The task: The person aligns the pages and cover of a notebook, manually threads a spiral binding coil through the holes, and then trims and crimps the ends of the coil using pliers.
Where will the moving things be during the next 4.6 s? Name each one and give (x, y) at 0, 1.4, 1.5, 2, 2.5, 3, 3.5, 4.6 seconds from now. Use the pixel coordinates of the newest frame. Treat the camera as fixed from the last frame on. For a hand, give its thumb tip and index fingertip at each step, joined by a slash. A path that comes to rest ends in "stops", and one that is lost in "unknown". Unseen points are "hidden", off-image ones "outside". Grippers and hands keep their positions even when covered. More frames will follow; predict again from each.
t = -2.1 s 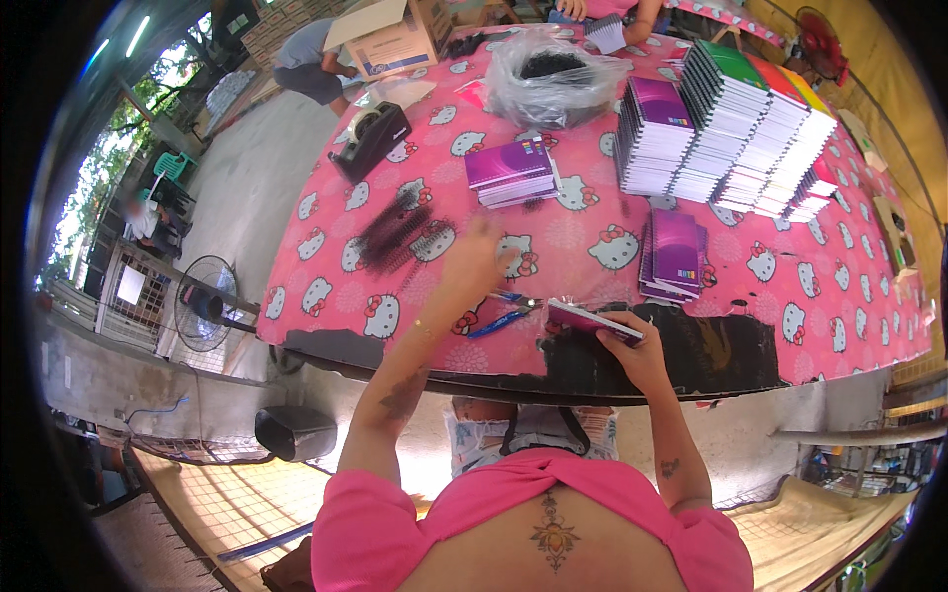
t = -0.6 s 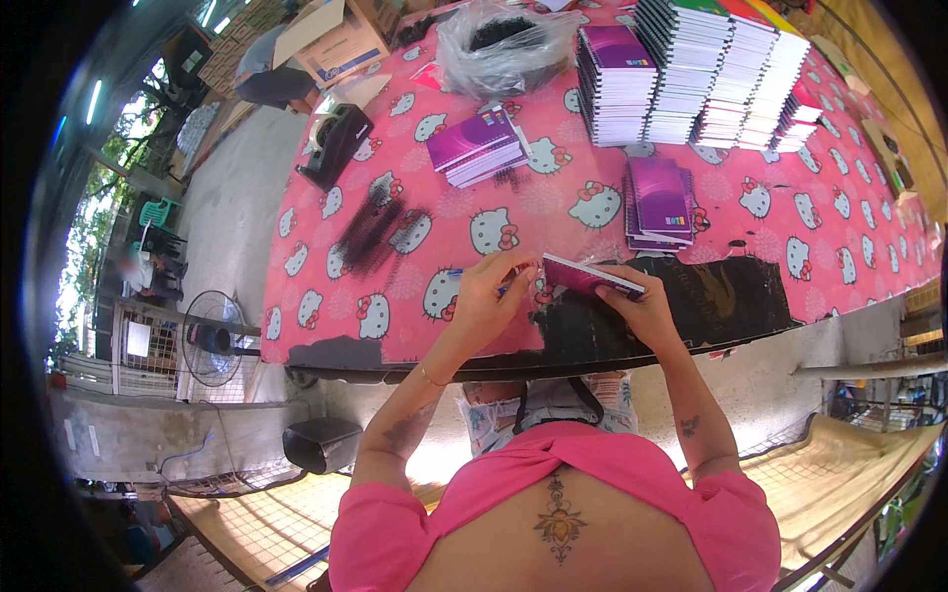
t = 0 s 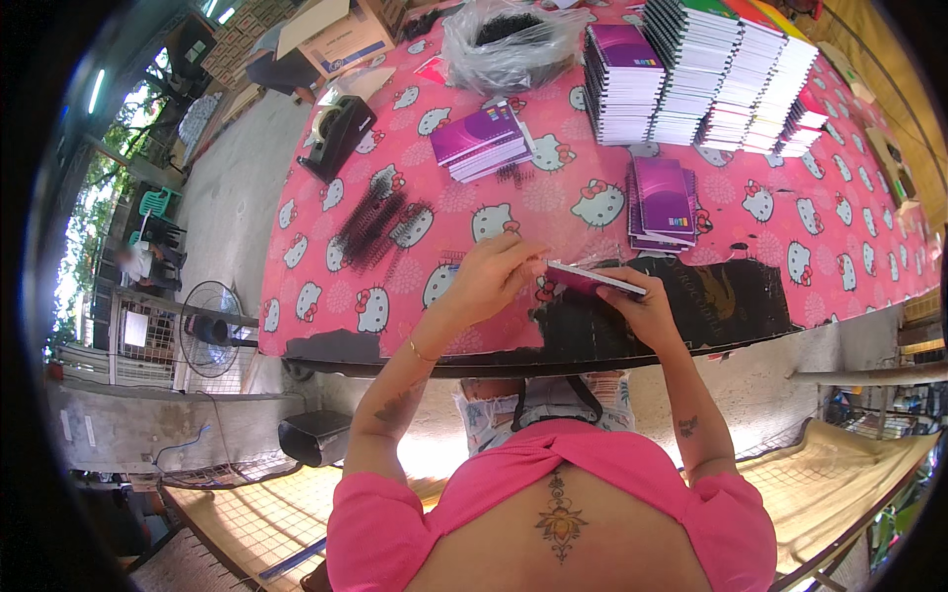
purple notebook: (594, 281) (583, 292) (585, 299) (596, 311) (599, 314) (604, 313) (599, 315) (566, 291)
black spiral coil: (539, 263) (527, 273) (544, 283) (548, 290) (575, 299) (598, 308) (591, 311) (546, 312)
left hand: (536, 264)/(540, 248) (583, 328)/(554, 261) (589, 342)/(565, 277) (595, 351)/(585, 286) (607, 347)/(592, 277) (595, 313)/(598, 299) (595, 318)/(595, 302) (482, 298)/(478, 261)
right hand: (601, 292)/(596, 274) (587, 303)/(580, 283) (590, 304)/(582, 283) (584, 318)/(576, 294) (582, 326)/(577, 304) (624, 322)/(619, 301) (617, 319)/(619, 312) (577, 352)/(576, 318)

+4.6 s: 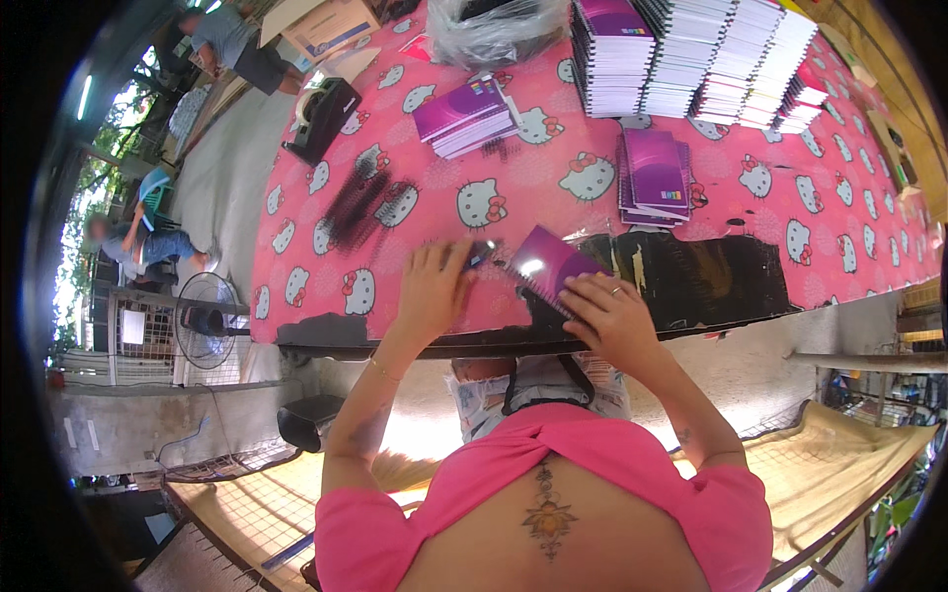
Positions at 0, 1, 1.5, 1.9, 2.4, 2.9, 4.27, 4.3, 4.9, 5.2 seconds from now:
purple notebook: (557, 266) (587, 299) (586, 304) (580, 282) (559, 257) hidden (577, 293) (591, 293) (666, 161) (642, 167)
purple notebook: (458, 110) (458, 110) (458, 110) (458, 110) (458, 110) (458, 110) (458, 110) (458, 110) (465, 106) (487, 157)
blue-handled pliers: (476, 256) (461, 233) (461, 252) (473, 262) (497, 284) (490, 284) (458, 309) stops
black spiral coil: (536, 289) (544, 300) (543, 307) (547, 292) (536, 272) hidden (574, 303) (590, 294) (648, 178) (616, 169)
left hand: (471, 275)/(466, 237) (443, 237)/(437, 209) (450, 248)/(442, 217) (454, 256)/(462, 244) (497, 265)/(516, 284) (499, 269)/(507, 289) (467, 125)/(461, 102) (463, 127)/(459, 104) (451, 133)/(457, 116) (478, 178)/(485, 151)
right hand: (569, 329)/(567, 294) (527, 323)/(531, 274) (530, 333)/(528, 284) (550, 346)/(554, 291) (562, 348)/(566, 293) unknown

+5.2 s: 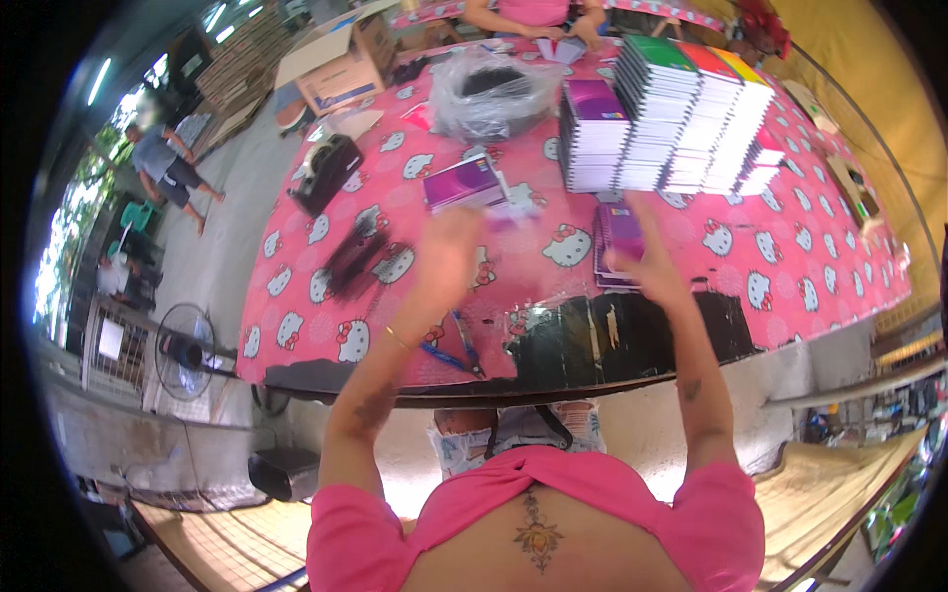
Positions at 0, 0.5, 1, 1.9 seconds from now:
purple notebook: (492, 222) (558, 313) stops
black spiral coil: hidden (371, 244) (496, 301) (510, 292)
left hand: (482, 240)/(491, 217) (397, 254)/(394, 245) (506, 305)/(507, 288) (521, 304)/(520, 285)
right hand: (612, 258)/(623, 208) (570, 319)/(573, 300) (572, 318)/(569, 303) (574, 323)/(567, 304)

